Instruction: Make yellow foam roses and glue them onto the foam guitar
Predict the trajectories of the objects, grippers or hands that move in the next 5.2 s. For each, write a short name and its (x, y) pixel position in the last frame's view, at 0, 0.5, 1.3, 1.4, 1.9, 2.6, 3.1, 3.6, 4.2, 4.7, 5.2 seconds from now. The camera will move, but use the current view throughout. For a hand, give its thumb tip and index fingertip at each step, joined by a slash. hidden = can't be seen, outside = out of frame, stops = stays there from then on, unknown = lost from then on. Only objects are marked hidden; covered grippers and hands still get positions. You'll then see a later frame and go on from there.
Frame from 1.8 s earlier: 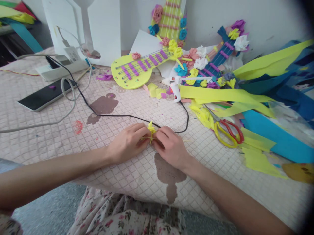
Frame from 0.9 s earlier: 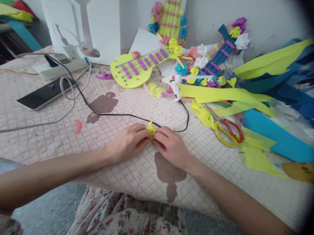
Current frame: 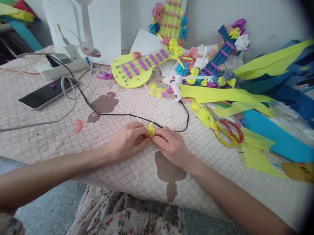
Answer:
right hand: (155, 140)/(152, 143) (156, 138)/(153, 140) (155, 139)/(153, 141) (155, 138)/(153, 141) (157, 141)/(156, 141) (152, 146)/(154, 149) (157, 143)/(155, 145) (155, 142)/(155, 144) (156, 141)/(155, 144) stops

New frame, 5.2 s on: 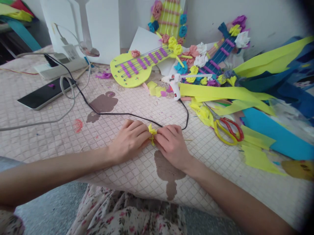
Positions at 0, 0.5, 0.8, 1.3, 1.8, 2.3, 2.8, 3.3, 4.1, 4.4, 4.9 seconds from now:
yellow foam flower: (152, 133) (153, 134) (151, 133) (151, 132) (152, 132) (153, 135) (153, 134) (152, 135) (145, 130) (145, 129) (143, 127)
thin wooden skewer: (172, 137) (169, 137) (172, 135) (171, 134) (171, 133) (172, 136) (173, 139) (200, 122) hidden hidden (182, 112)
white hot glue gun: (174, 83) (174, 83) (174, 83) (174, 83) (174, 83) (174, 83) (174, 83) (174, 83) (175, 83) (190, 113) (181, 133)
left hand: (152, 138)/(149, 139) (150, 137)/(148, 138) (151, 138)/(149, 139) (152, 138)/(149, 139) (149, 137)/(148, 139) (149, 137)/(148, 138) (149, 139)/(150, 140) (147, 136)/(148, 139) (139, 134)/(141, 135) (139, 132)/(142, 134) (139, 130)/(142, 134)
right hand: (155, 138)/(156, 141) (167, 138)/(168, 135) (159, 139)/(155, 139) (156, 138)/(154, 140) (153, 142)/(155, 147) (159, 143)/(158, 138) (180, 143)/(175, 141) (206, 133)/(204, 130) (170, 90)/(173, 93) (183, 126)/(182, 125) (177, 142)/(182, 144)

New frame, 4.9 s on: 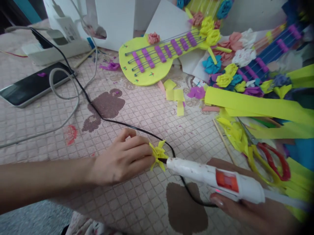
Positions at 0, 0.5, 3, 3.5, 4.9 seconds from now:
yellow foam flower: (158, 154) (161, 155) (167, 160) (166, 160) (161, 138)
white hot glue gun: (221, 181) hidden (234, 148) (237, 127) (205, 100)
left hand: (153, 161)/(155, 162) (152, 162)/(155, 162) (162, 160)/(160, 161) (160, 160)/(165, 155) (156, 143)/(156, 133)

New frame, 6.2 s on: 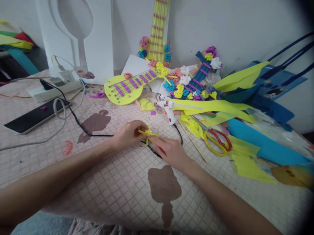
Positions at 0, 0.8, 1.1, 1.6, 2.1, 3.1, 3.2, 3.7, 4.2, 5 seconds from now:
yellow foam flower: (148, 134) (148, 135) (150, 135) (150, 136) (147, 135) (144, 128) (144, 127) (142, 126) (147, 131) (148, 134)
thin wooden skewer: (192, 142) (192, 142) (192, 142) (192, 142) hidden hidden hidden (170, 128) (166, 133) (158, 141)
left hand: (147, 136)/(147, 131) (146, 136)/(147, 131) (146, 137)/(148, 132) (146, 137)/(148, 133) (143, 138)/(146, 131) (137, 128)/(141, 122) (137, 127)/(141, 122) (142, 132)/(140, 120) (138, 131)/(143, 126) (141, 138)/(146, 130)
right hand: (156, 146)/(147, 138) (154, 140)/(154, 140) (154, 140)/(154, 141) (157, 139)/(156, 140) (183, 130)/(183, 132) (197, 136)/(198, 138) (199, 137)/(200, 138) (179, 137)/(175, 135) (173, 139)/(170, 139) (163, 144)/(158, 142)

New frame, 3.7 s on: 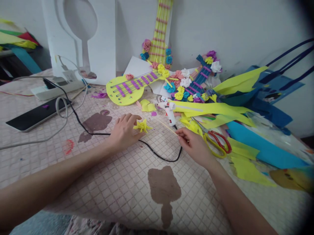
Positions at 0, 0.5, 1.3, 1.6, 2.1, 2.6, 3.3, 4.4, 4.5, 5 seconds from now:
yellow foam flower: (143, 126) (147, 131) (149, 134) (150, 135) (150, 134) (151, 133) stops
thin wooden skewer: (171, 129) (166, 134) (159, 141) (158, 142) (158, 141) hidden hidden (163, 140) (166, 140) (167, 141)
left hand: (143, 132)/(141, 121) (139, 131)/(143, 127) (141, 138)/(147, 130) (142, 140)/(146, 135) (144, 140)/(146, 139) (146, 141)/(148, 140) (147, 139)/(148, 139) stops
right hand: (179, 138)/(175, 136) (173, 140)/(171, 139) (164, 144)/(159, 143) (162, 145)/(158, 143) (162, 145)/(157, 143) (157, 142)/(154, 141) (157, 141)/(153, 140) (152, 142)/(152, 141) stops

